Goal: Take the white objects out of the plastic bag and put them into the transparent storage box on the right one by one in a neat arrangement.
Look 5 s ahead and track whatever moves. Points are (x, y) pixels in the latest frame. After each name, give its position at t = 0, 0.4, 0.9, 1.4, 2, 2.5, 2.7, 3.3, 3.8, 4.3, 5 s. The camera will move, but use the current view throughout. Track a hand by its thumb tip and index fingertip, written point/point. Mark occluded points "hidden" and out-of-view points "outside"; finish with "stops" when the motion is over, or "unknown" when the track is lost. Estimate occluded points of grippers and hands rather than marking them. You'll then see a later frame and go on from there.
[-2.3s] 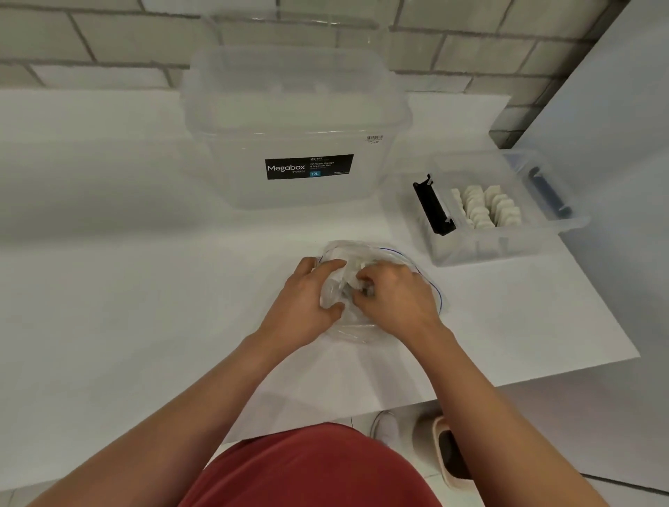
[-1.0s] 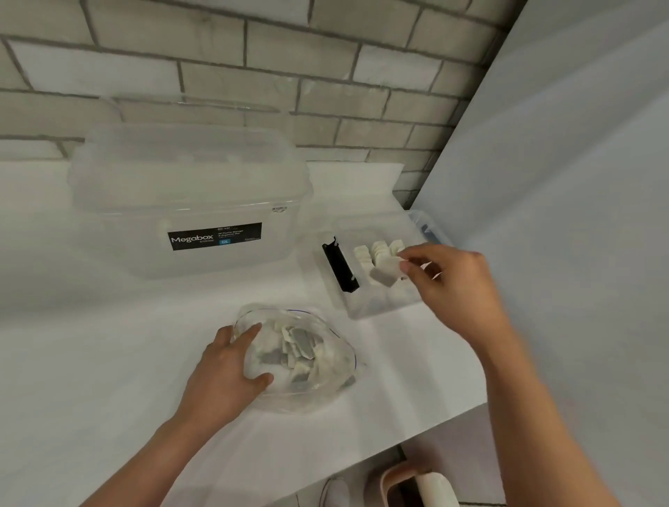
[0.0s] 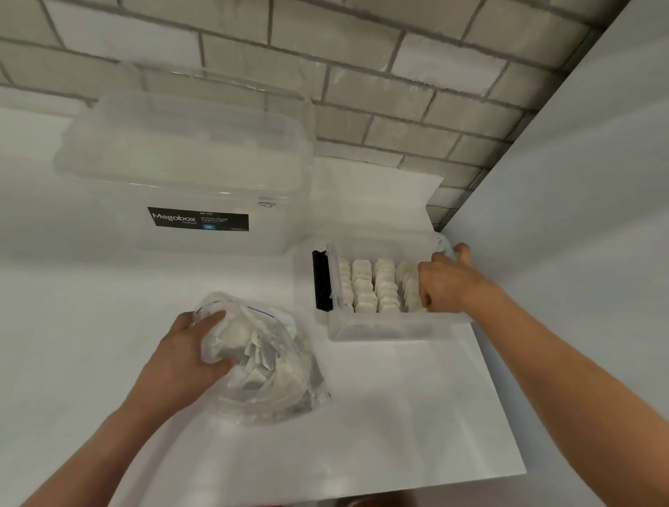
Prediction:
clear plastic zip bag: (261, 361) (254, 361) (237, 367) (226, 366) (231, 375) (231, 375) (231, 375) (231, 375) (231, 375) (231, 375) (226, 363)
small white packet: hidden hidden hidden hidden (215, 308) (250, 332) (299, 314) (349, 263) hidden hidden hidden
left hand: (237, 357)/(223, 311) (215, 357)/(223, 313) (212, 385)/(224, 358) (222, 405)/(233, 345) (201, 343)/(204, 295) (239, 341)/(251, 297) (275, 332)/(279, 286) (344, 328)/(350, 319) (350, 329)/(352, 314) (220, 340)/(207, 330) (214, 383)/(221, 335)
right hand: (438, 300)/(441, 302) (394, 281)/(390, 269) (271, 370)/(277, 380) (255, 381)/(247, 383) (217, 330)/(225, 323) (268, 323)/(264, 314) (322, 304)/(314, 301) (363, 250)/(350, 253) (346, 244)/(352, 246) (306, 291)/(309, 289) (272, 360)/(273, 361)

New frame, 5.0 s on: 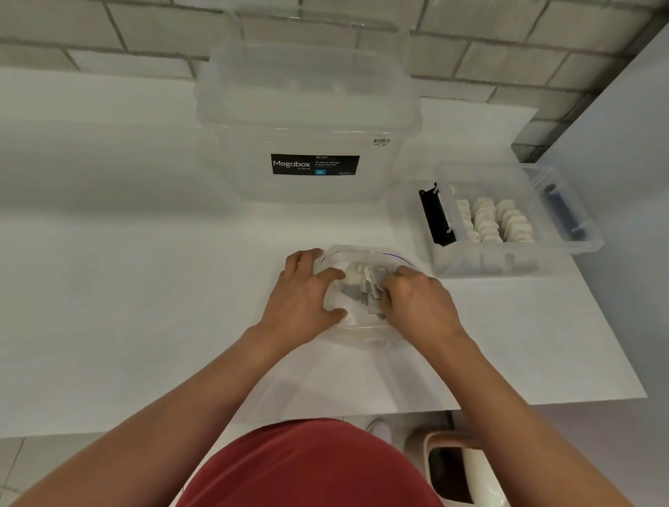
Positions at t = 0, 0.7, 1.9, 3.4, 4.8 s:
clear plastic zip bag: (361, 293) (375, 295) (375, 295) (361, 294) (368, 299)
small white packet: hidden (359, 268) (458, 200) hidden hidden
left hand: (346, 312)/(344, 272) (368, 283)/(371, 270) (475, 257)/(482, 247) (323, 300)/(332, 261) (341, 301)/(345, 263)
right hand: (394, 292)/(394, 294) (377, 251)/(364, 223) (471, 188)/(461, 192) (380, 290)/(384, 292) (390, 274)/(387, 276)

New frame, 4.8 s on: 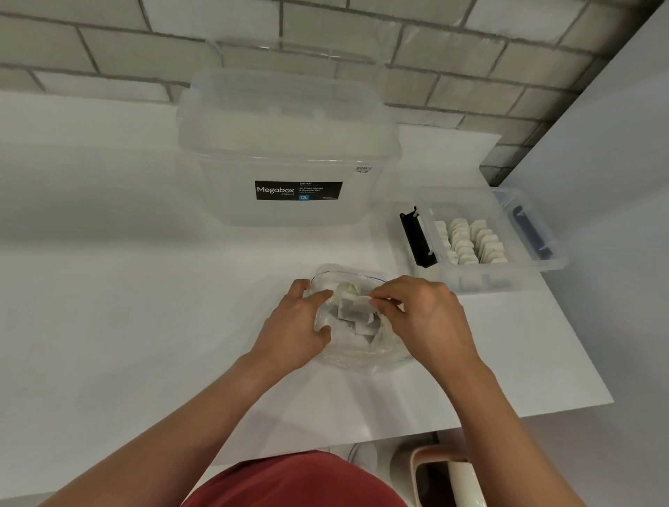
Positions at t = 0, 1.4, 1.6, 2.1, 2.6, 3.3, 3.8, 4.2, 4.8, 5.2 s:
clear plastic zip bag: (355, 324) (371, 318) (357, 328) (349, 317) (372, 317) (372, 317) (372, 317) (372, 317) (363, 317) (350, 318)
small white packet: hidden hidden hidden hidden (351, 306) (440, 226) (438, 234) hidden hidden hidden
left hand: (328, 326)/(330, 287) (330, 326)/(325, 288) (331, 327)/(324, 288) (334, 328)/(335, 283) (353, 312)/(358, 307) (400, 288)/(398, 264) (461, 268)/(462, 259) (456, 271)/(457, 263) (340, 324)/(342, 313) (339, 328)/(336, 306)
right hand: (376, 299)/(373, 301) (450, 210)/(449, 208) (367, 308)/(362, 313) (358, 308)/(359, 309) (359, 303)/(362, 285) (464, 218)/(458, 216) (448, 223)/(440, 226) (427, 230)/(424, 227) (376, 312)/(368, 312) (366, 322)/(368, 319)

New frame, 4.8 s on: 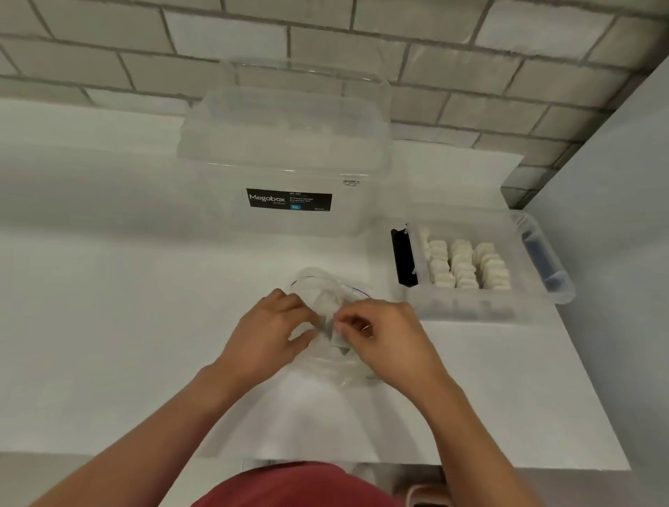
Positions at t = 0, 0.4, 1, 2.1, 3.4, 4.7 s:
clear plastic zip bag: (329, 329) (322, 329) (329, 333) (362, 346) (362, 346) (345, 329)
small white packet: hidden hidden (343, 327) (407, 260) hidden hidden
left hand: (314, 334)/(317, 323) (314, 338)/(316, 317) (322, 339)/(324, 331) (382, 302)/(379, 275) (365, 296)/(367, 277) (329, 325)/(323, 315)
right hand: (344, 326)/(336, 324) (345, 336)/(349, 334) (364, 346)/(350, 350) (429, 251)/(420, 245) (451, 242)/(449, 236) (381, 301)/(374, 296)

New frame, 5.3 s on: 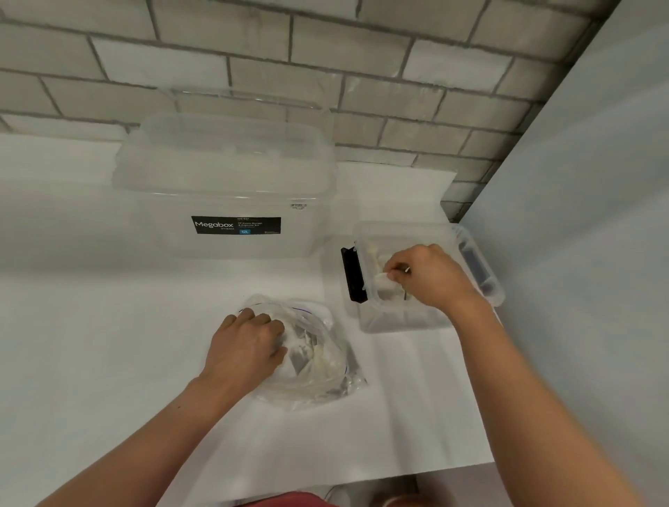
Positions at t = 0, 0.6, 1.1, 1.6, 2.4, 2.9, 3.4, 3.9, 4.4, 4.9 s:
clear plastic zip bag: (305, 353) (304, 353) (301, 357) (301, 357) (301, 357) (301, 357) (301, 357) (301, 357) (280, 352) (280, 357)
small white packet: hidden hidden (275, 307) (295, 295) (359, 297) (404, 259) hidden hidden hidden hidden
left hand: (273, 355)/(266, 354) (272, 334)/(270, 341) (253, 304)/(257, 307) (270, 297)/(275, 298) (353, 311)/(358, 274) (401, 307)/(391, 289) (393, 306)/(385, 293) (294, 326)/(291, 310) (283, 365)/(262, 383) (282, 379)/(278, 358)
right hand: (395, 271)/(386, 273) (384, 253)/(381, 247) (299, 321)/(299, 294) (309, 310)/(308, 297) (375, 294)/(373, 267) (415, 252)/(411, 250) (377, 290)/(379, 287) (375, 281)/(374, 278) (299, 367)/(301, 377) (307, 364)/(308, 362)

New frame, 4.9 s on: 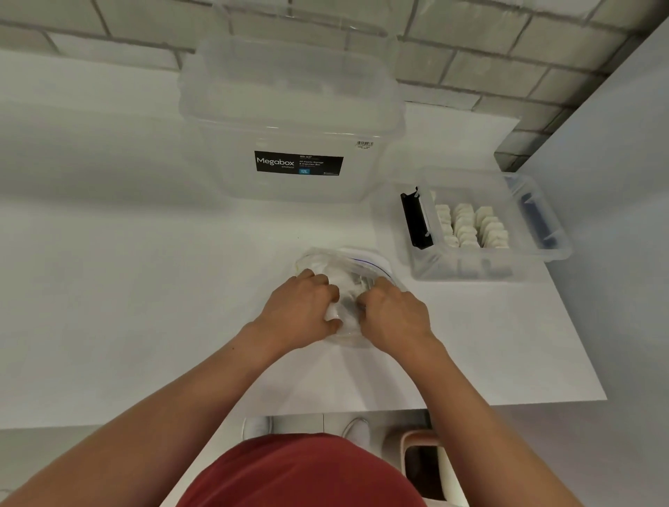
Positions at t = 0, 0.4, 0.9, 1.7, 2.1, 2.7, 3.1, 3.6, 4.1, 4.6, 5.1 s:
clear plastic zip bag: (347, 295) (342, 291) (374, 298) (374, 298) (374, 298) (374, 298) (374, 298) (374, 298) (354, 295) (359, 298) (351, 304)
small white packet: hidden hidden (351, 270) (366, 264) (477, 206) hidden hidden hidden hidden hidden hidden
left hand: (343, 316)/(337, 297) (335, 302)/(325, 290) (344, 285)/(336, 250) (357, 272)/(360, 243) (428, 257)/(423, 236) (466, 248)/(443, 211) (466, 249)/(442, 209) (373, 274)/(371, 255) (337, 301)/(337, 306) (349, 319)/(345, 289) (345, 300)/(367, 290)
right hand: (365, 305)/(364, 304) (357, 303)/(355, 302) (357, 282)/(359, 290) (382, 260)/(376, 255) (502, 201)/(496, 200) (444, 241)/(441, 236) (436, 247)/(435, 239) (462, 245)/(461, 240) (369, 300)/(375, 306) (390, 305)/(391, 305) (388, 313)/(372, 295)

